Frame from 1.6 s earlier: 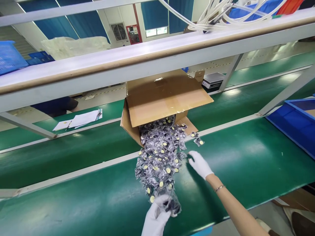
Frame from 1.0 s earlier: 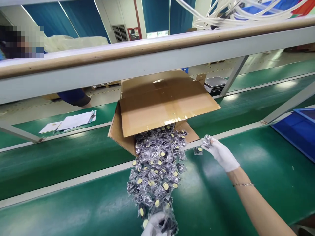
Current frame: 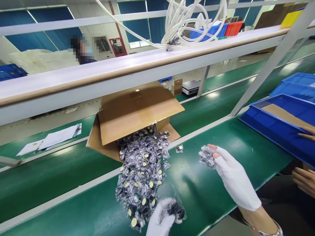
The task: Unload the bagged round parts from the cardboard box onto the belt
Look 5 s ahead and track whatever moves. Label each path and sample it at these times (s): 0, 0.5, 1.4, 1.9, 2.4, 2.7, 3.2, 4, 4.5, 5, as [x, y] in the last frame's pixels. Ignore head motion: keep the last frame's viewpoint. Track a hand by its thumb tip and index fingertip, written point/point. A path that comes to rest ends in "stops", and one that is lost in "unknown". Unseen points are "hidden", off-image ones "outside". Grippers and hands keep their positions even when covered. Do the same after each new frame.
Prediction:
clear bag of dark parts: hidden [174, 210] [209, 198] [215, 217] [220, 224] [221, 213] [216, 224] [192, 177] [192, 177] [217, 154]
bagged round part: [208, 157] [194, 165] [198, 187] hidden hidden hidden hidden hidden hidden hidden
right hand: [213, 152]/[207, 147] [199, 159]/[195, 151] [208, 195]/[216, 210] [212, 209]/[214, 209] [229, 225]/[222, 231] [237, 206]/[227, 204] [243, 119]/[231, 130] [178, 152]/[177, 147] [185, 151]/[183, 150] [213, 157]/[214, 154]

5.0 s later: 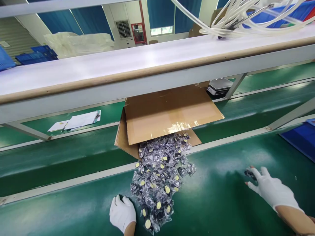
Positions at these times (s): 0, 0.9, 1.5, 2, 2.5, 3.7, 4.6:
bagged round part: [190, 169] [190, 169] [214, 167] [245, 155] hidden hidden hidden
bagged round part: hidden hidden [184, 160] [181, 157] [241, 166] hidden hidden
bagged round part: hidden hidden hidden hidden hidden [185, 154] [227, 149]
right hand: [245, 177]/[246, 173] [235, 152]/[238, 153] [218, 172]/[220, 170] [180, 159]/[179, 156] [239, 163]/[241, 168] [223, 152]/[229, 151] [225, 153]/[228, 152]

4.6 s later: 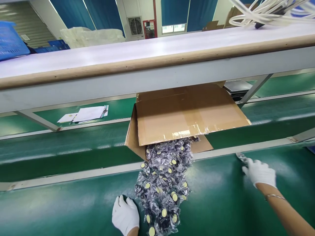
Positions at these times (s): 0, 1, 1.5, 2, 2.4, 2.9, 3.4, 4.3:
bagged round part: hidden hidden [190, 178] [265, 169] [269, 166] hidden hidden hidden
bagged round part: hidden hidden hidden hidden [188, 158] [205, 169] [217, 182] [283, 180]
left hand: [127, 198]/[121, 195] [127, 198]/[121, 195] [126, 197]/[121, 196] [127, 198]/[121, 194] [127, 198]/[121, 195] [127, 198]/[121, 195] [168, 192]/[161, 183] [169, 201]/[161, 187]
right hand: [241, 163]/[244, 162] [242, 163]/[246, 163] [191, 177]/[192, 175] [255, 169]/[259, 169] [187, 158]/[190, 160] [209, 159]/[210, 156] [223, 177]/[223, 173] [273, 172]/[277, 169]

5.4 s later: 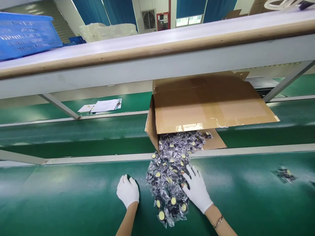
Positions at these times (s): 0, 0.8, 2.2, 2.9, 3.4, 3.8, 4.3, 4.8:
bagged round part: hidden [199, 193] [199, 193] [219, 179] [264, 184] [264, 184] hidden hidden
bagged round part: hidden hidden hidden hidden [186, 166] [224, 187] [262, 161] [262, 161]
bagged round part: hidden hidden hidden hidden hidden hidden [183, 188] [234, 183]
right hand: [185, 184]/[182, 175] [224, 186]/[221, 189] [206, 190]/[206, 183] [219, 180]/[219, 178] [187, 166]/[190, 160] [218, 169]/[214, 168] [180, 187]/[185, 181] [235, 178]/[238, 179]

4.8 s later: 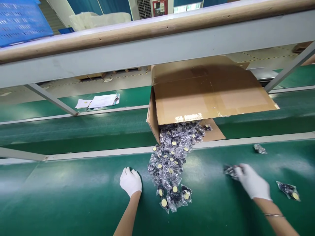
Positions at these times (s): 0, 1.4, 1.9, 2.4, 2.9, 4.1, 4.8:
bagged round part: [186, 195] [182, 198] [218, 179] [264, 183] [264, 183] hidden hidden
bagged round part: hidden hidden [176, 182] [174, 190] [186, 189] hidden hidden
bagged round part: hidden hidden hidden hidden hidden [196, 193] [249, 189]
left hand: [131, 170]/[129, 167] [131, 171]/[129, 168] [131, 171]/[129, 167] [131, 171]/[129, 168] [131, 172]/[130, 168] [130, 193]/[127, 188] [129, 193]/[126, 188]
right hand: [233, 167]/[236, 168] [184, 203]/[180, 196] [217, 182]/[217, 175] [172, 189]/[173, 183] [192, 194]/[189, 182] [199, 192]/[197, 190] [183, 174]/[182, 176]

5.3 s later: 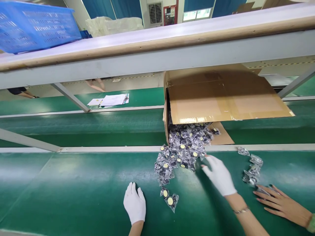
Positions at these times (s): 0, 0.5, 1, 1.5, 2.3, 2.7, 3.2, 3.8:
bagged round part: hidden [193, 165] [201, 169] [210, 179] [229, 176] [281, 167] hidden hidden
bagged round part: hidden hidden hidden hidden hidden [210, 144] [234, 155] [282, 165]
left hand: [138, 188]/[134, 183] [139, 188]/[136, 182] [202, 178]/[199, 172] [205, 161]/[203, 159] [202, 158]/[199, 157] stops
right hand: [206, 164]/[205, 156] [194, 154]/[191, 155] [231, 167]/[236, 174] [207, 171]/[206, 174] [231, 181]/[225, 176] [210, 145]/[211, 141] [231, 151]/[230, 156] [208, 136]/[211, 132]

